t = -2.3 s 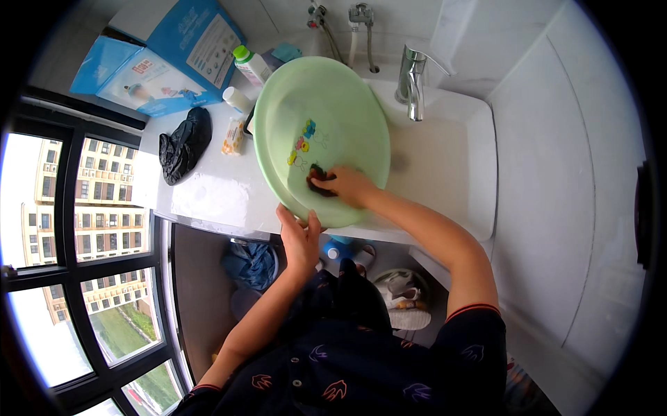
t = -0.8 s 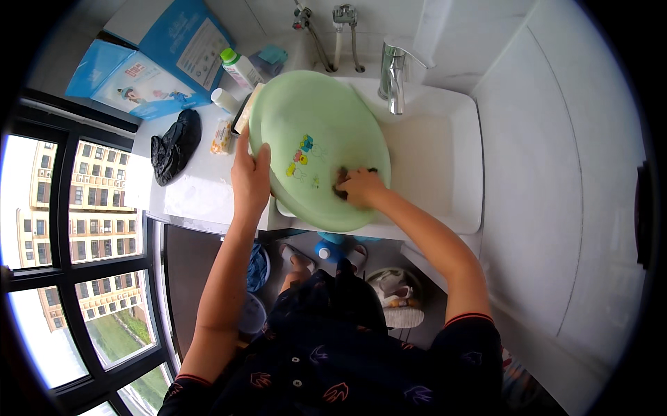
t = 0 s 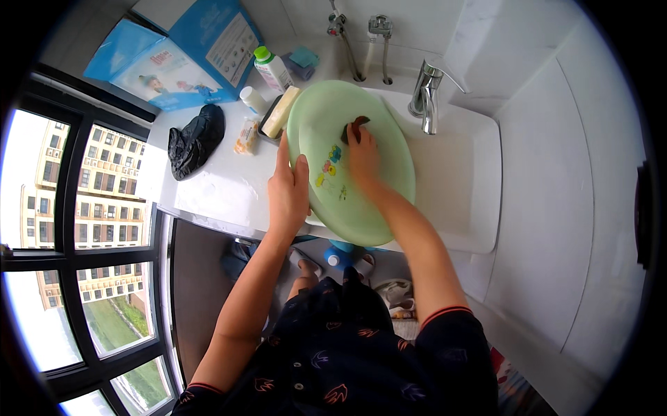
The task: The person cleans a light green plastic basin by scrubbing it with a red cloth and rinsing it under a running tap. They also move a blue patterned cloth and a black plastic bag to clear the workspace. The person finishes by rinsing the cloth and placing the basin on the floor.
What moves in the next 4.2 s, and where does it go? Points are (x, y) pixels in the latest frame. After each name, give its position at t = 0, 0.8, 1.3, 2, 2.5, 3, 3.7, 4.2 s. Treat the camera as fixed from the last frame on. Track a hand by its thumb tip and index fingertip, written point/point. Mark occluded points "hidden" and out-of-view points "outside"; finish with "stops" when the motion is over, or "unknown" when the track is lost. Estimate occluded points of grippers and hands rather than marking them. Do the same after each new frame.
red and dark scrubbing cloth: (354, 129) (370, 174) (319, 106) (363, 137) (374, 131) (299, 129) (375, 170) (439, 160)
left hand: (302, 158)/(287, 135) (302, 160)/(285, 137) (302, 160)/(288, 137) (303, 162)/(286, 138) (301, 163)/(285, 138) (305, 168)/(287, 142) (309, 169)/(287, 139) (316, 200)/(293, 180)
right hand: (355, 147)/(352, 126) (378, 188)/(365, 173) (313, 120)/(326, 102) (361, 152)/(365, 140) (374, 144)/(380, 127) (311, 143)/(288, 123) (374, 180)/(378, 160) (434, 177)/(435, 162)

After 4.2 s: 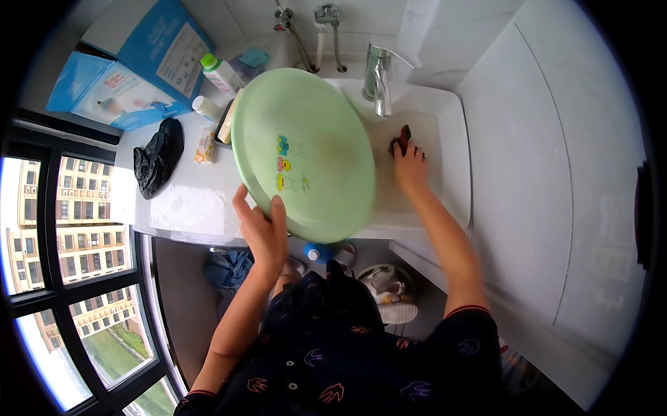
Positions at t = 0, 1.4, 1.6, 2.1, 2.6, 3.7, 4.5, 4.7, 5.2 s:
red and dark scrubbing cloth: (402, 141) (249, 152) (298, 128) (297, 217) (271, 187) (367, 184) (264, 105) (279, 144) (330, 186)
left hand: (275, 201)/(250, 185) (245, 166)/(240, 152) (246, 166)/(238, 151) (246, 167)/(243, 156) (247, 165)/(244, 152) (248, 163)/(242, 151) (238, 166)/(250, 147) (283, 182)/(256, 151) (295, 200)/(265, 177)
right hand: (399, 158)/(398, 144) (258, 159)/(259, 146) (300, 134)/(303, 123) (293, 215)/(301, 216) (280, 198)/(274, 184) (366, 190)/(370, 182) (262, 98)/(270, 94) (277, 142)/(277, 126) (335, 199)/(330, 198)

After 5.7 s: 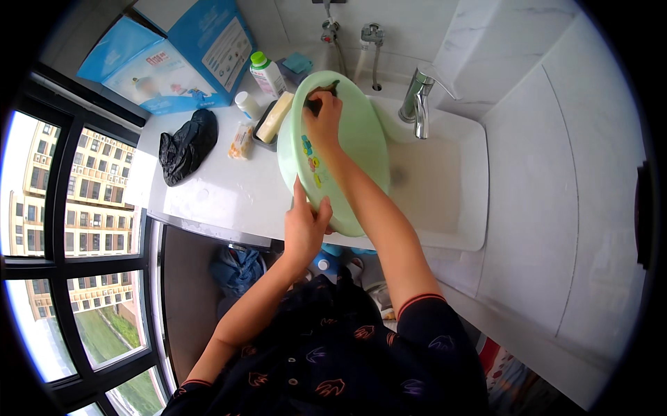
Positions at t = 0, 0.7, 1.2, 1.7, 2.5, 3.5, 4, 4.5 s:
red and dark scrubbing cloth: (318, 99) (393, 191) (438, 189) (437, 185) (416, 209) (315, 180) (357, 149) (395, 199)
left hand: (327, 201)/(304, 176) (312, 192)/(293, 167) (307, 195)/(289, 170) (300, 196)/(280, 170) (313, 198)/(294, 172) (320, 207)/(303, 175) stops
right hand: (307, 114)/(314, 102) (394, 197)/(396, 186) (397, 182)/(401, 176) (425, 198)/(426, 183) (416, 205)/(412, 186) (309, 189)/(305, 173) (363, 161)/(359, 143) (405, 214)/(402, 207)

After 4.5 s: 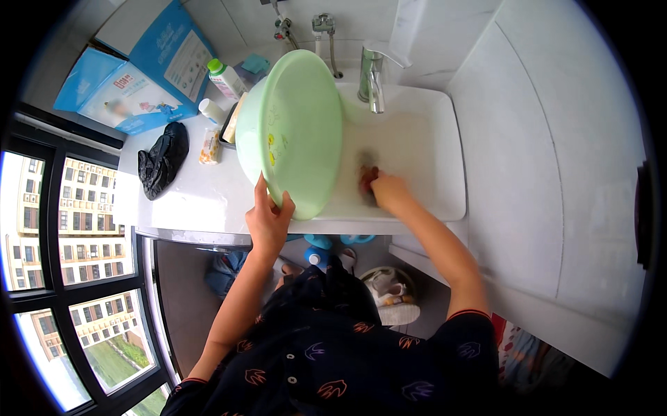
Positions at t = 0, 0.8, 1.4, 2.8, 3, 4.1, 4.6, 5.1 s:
light green plastic basin: (291, 133) (285, 139) (272, 142) (290, 142) (291, 141) (289, 139) stops
red and dark scrubbing cloth: (369, 181) (309, 142) hidden (405, 142) (402, 98) (403, 186) stops
right hand: (381, 194)/(377, 188) (311, 160)/(309, 139) (264, 116)/(267, 104) (410, 123)/(411, 114) (404, 73)/(400, 75) (358, 146)/(355, 145) (368, 155)/(372, 146) (391, 103)/(390, 100)

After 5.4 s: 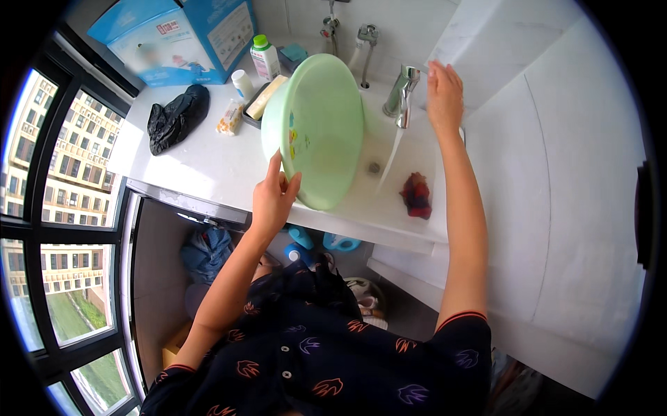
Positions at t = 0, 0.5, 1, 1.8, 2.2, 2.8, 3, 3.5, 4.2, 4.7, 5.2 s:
light green plastic basin: (314, 131) (313, 131) (321, 128) (307, 131) (305, 139) (318, 155) (346, 156) (354, 153) (342, 146) (336, 144) (345, 141)
red and dark scrubbing cloth: (416, 196) (416, 196) (399, 190) (315, 142) (307, 154) (280, 193) (256, 157) (219, 140) (405, 128) (125, 118) (297, 70)
left hand: (297, 178)/(280, 151) (299, 176)/(282, 149) (311, 177)/(299, 143) (314, 189)/(297, 155) (341, 193)/(324, 149) (326, 114)/(331, 103) (330, 94)/(335, 93) (345, 101)/(338, 103) (310, 95)/(319, 115) (332, 87)/(340, 104) (349, 79)/(359, 99)
right hand: (432, 76)/(435, 64) (410, 172)/(423, 153) (389, 201)/(390, 179) (335, 157)/(331, 142) (343, 187)/(341, 179) (354, 209)/(363, 183) (387, 157)/(395, 144) (387, 119)/(394, 108) (451, 110)/(450, 100) (343, 128)/(344, 99) (400, 103)/(400, 82)

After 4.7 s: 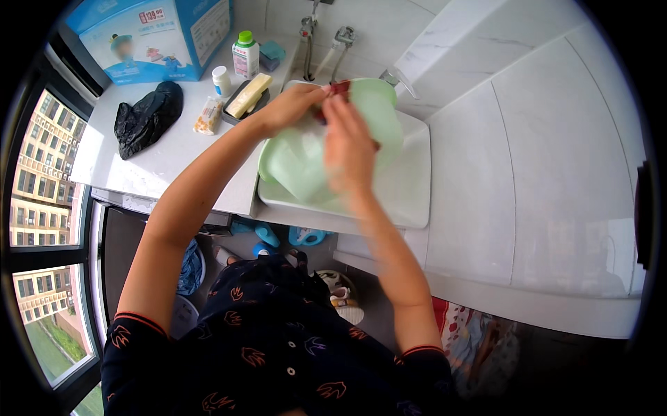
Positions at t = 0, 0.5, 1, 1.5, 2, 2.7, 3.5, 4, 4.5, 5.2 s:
light green plastic basin: (328, 142) (336, 139) (352, 131) (348, 142) (343, 142) (330, 137) (332, 140) (323, 134) (334, 124) (317, 122)
red and dark scrubbing cloth: (337, 99) (388, 93) (302, 141) (299, 175) (413, 140) (400, 134) (348, 91) (406, 121) (306, 106) (391, 164)
left hand: (330, 88)/(332, 104) (344, 82)/(347, 100) (344, 80)/(346, 99) (332, 85)/(335, 102) (312, 92)/(310, 115) (286, 100)/(286, 95) (286, 105)/(284, 123) (268, 91)/(274, 105) (264, 79)/(272, 89) (230, 101)/(242, 113)
right hand: (340, 127)/(342, 101) (386, 105)/(386, 86) (313, 164)/(306, 148) (308, 195)/(301, 184) (412, 135)/(406, 124) (403, 142)/(402, 125) (354, 116)/(350, 101) (389, 138)/(399, 120) (306, 145)/(308, 117) (400, 156)/(400, 140)

